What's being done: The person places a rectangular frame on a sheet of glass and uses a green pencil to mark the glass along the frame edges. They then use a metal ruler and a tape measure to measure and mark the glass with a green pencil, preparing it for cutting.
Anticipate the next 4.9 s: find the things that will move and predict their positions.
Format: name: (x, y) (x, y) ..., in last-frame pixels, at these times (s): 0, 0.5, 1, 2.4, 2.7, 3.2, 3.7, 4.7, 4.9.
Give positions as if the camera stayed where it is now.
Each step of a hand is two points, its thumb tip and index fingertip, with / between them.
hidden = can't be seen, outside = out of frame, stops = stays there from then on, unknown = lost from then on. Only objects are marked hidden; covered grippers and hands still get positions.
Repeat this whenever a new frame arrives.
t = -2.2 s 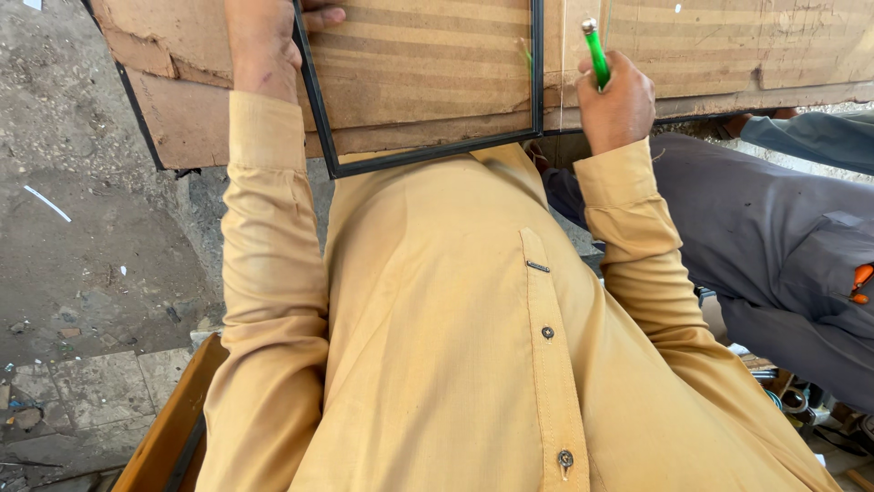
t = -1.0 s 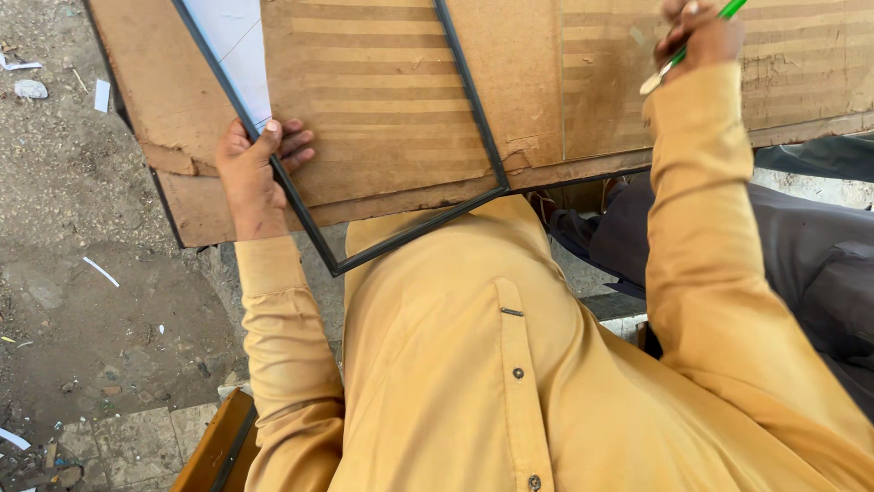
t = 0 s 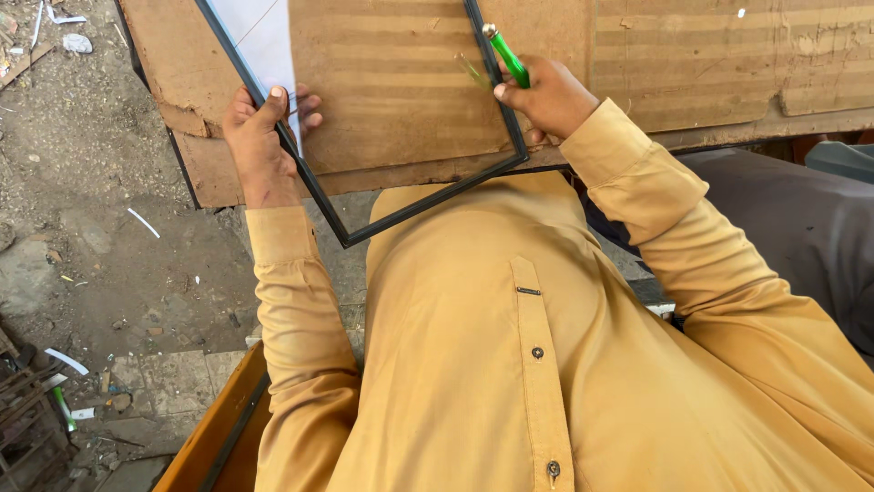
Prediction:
black rectangular picture frame: (362, 75) (363, 62) (391, 47) (458, 43) stops
green pencil-style glass cutter: (519, 72) (510, 46) (497, 12) (714, 155) (721, 154) (721, 160) outside (757, 178) (701, 177)
clear glass sheet: (710, 57) (710, 57) (710, 57) (727, 59) (723, 67) (739, 77) (758, 94) (574, 69) (495, 64)
left hand: (278, 85)/(276, 79) (325, 147)/(319, 138) (387, 167)/(395, 191) (625, 67)/(571, 32) (626, 54)/(578, 38) (631, 44)/(606, 49) (666, 23)/(672, 25) outside outside

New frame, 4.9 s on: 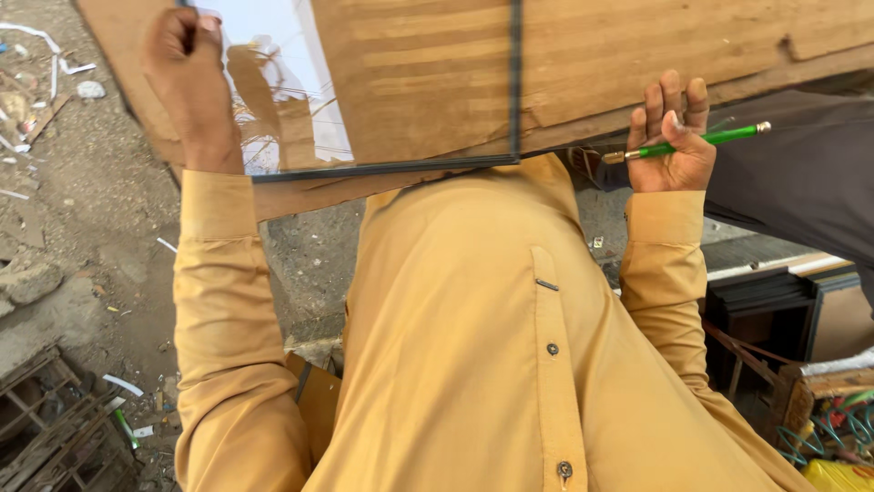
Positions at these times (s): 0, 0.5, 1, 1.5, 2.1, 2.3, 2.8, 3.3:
black rectangular picture frame: (362, 68) (362, 68) (360, 67) (395, 88) (384, 99) (381, 95) (390, 102) (389, 103)
green pencil-style glass cutter: (687, 142) (678, 138) (674, 136) (738, 106) (734, 86) (729, 90) (721, 99) (620, 127)
clear glass sheet: (423, 61) (433, 47) (425, 59) (455, 78) (452, 80) (449, 77) (449, 85) (438, 93)
left hand: (210, 15)/(217, 19) (217, 47)/(213, 35) (227, 67)/(209, 73) (262, 87)/(251, 99) (252, 84)/(246, 101) (258, 87)/(247, 101) (264, 92)/(250, 102) (254, 94)/(240, 107)
right hand: (669, 119)/(701, 87) (655, 113)/(686, 81) (653, 108)/(680, 81) (713, 79)/(737, 55) (714, 57)/(739, 36) (711, 56)/(735, 32) (735, 56)/(695, 68) (600, 108)/(601, 58)

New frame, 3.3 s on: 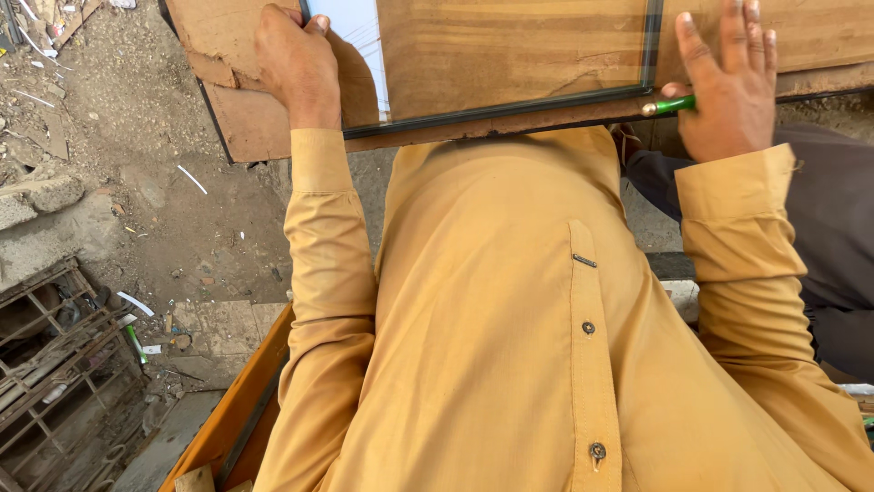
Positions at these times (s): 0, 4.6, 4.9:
black rectangular picture frame: (485, 34) (477, 53) (480, 55)
green pencil-style glass cutter: (696, 101) (753, 4) (733, 36)
left hand: (320, 18)/(304, 29) (324, 34)/(338, 44) (326, 34)/(340, 46)
right hand: (678, 78)/(693, 22) outside outside/(702, 1)

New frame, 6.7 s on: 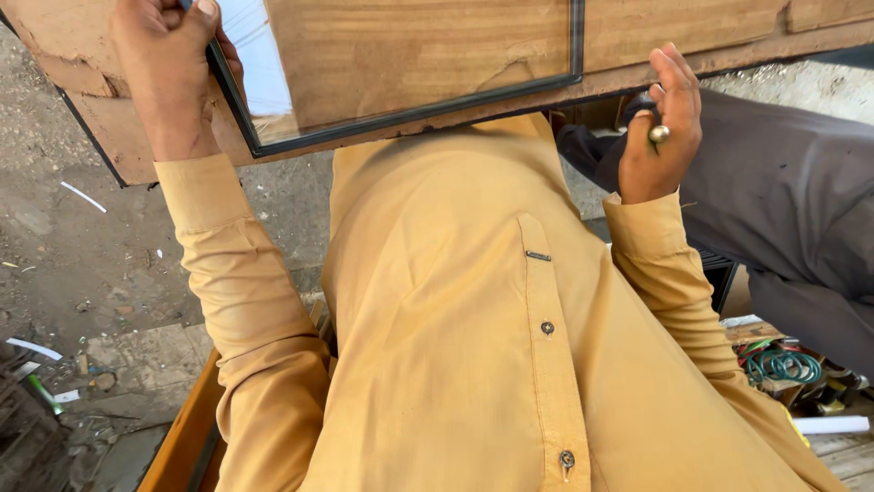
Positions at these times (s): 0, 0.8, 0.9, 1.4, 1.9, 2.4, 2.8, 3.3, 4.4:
black rectangular picture frame: (396, 38) (389, 29) (390, 29) (394, 14) outside outside outside outside outside
green pencil-style glass cutter: (657, 133) (606, 104) (610, 100) (639, 56) outside outside outside outside (497, 110)
clear glass sheet: (430, 38) (421, 25) (422, 26) (400, 10) outside outside outside outside outside
left hand: outside/(208, 3) (226, 20)/(184, 24) (229, 23)/(189, 25) (230, 8)/(198, 5) outside outside outside outside outside
right hand: (651, 118)/(652, 56) (615, 99)/(625, 17) (626, 96)/(632, 16) (632, 39)/outside outside outside outside outside (469, 109)/(454, 136)

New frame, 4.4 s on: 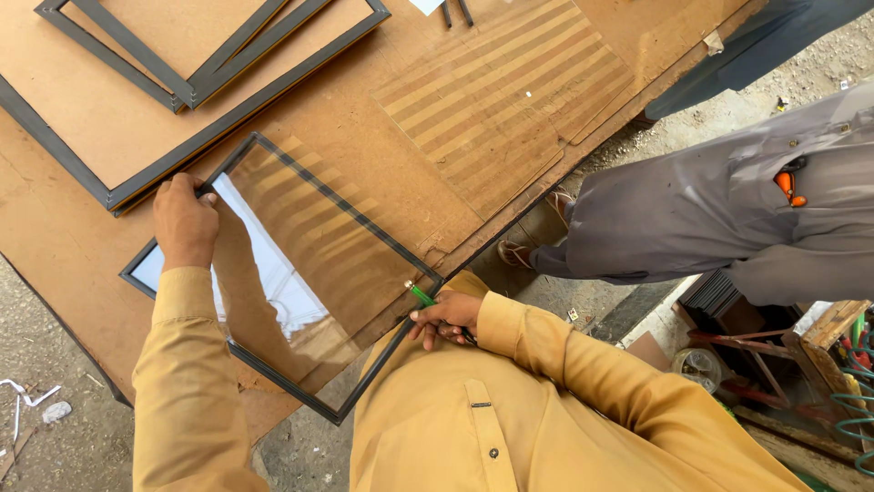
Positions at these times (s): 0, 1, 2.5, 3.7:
black rectangular picture frame: (287, 273) (300, 257) (286, 265) (292, 261)
green pencil-style glass cutter: (434, 306) (440, 232) (401, 224) (375, 194)
clear glass sheet: (298, 267) (307, 248) (294, 256) (300, 252)
left hand: (212, 196)/(199, 188) (251, 310)/(215, 323) (238, 313)/(241, 323) (241, 313)/(250, 317)
right hand: (415, 317)/(417, 337) (430, 239)/(442, 234) (404, 229)/(402, 214) (345, 193)/(345, 187)

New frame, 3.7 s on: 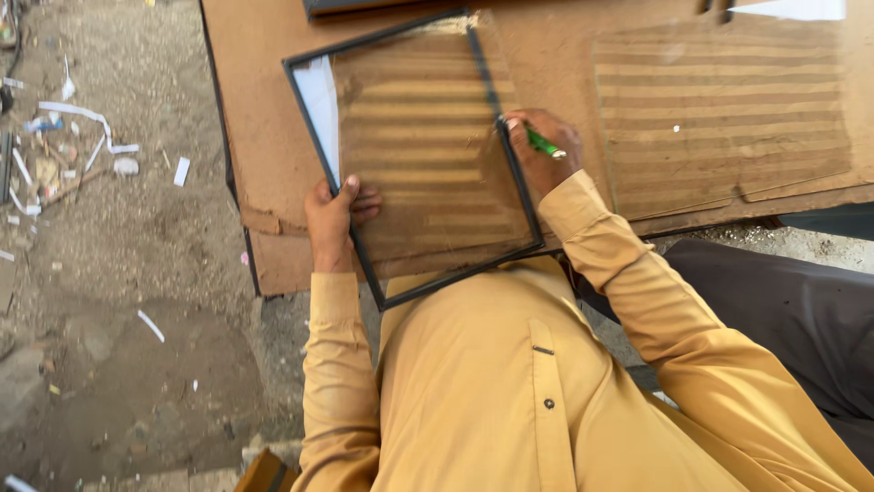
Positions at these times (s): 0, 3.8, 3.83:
black rectangular picture frame: (417, 157) (420, 178) (420, 179)
clear glass sheet: (427, 153) (430, 174) (430, 174)

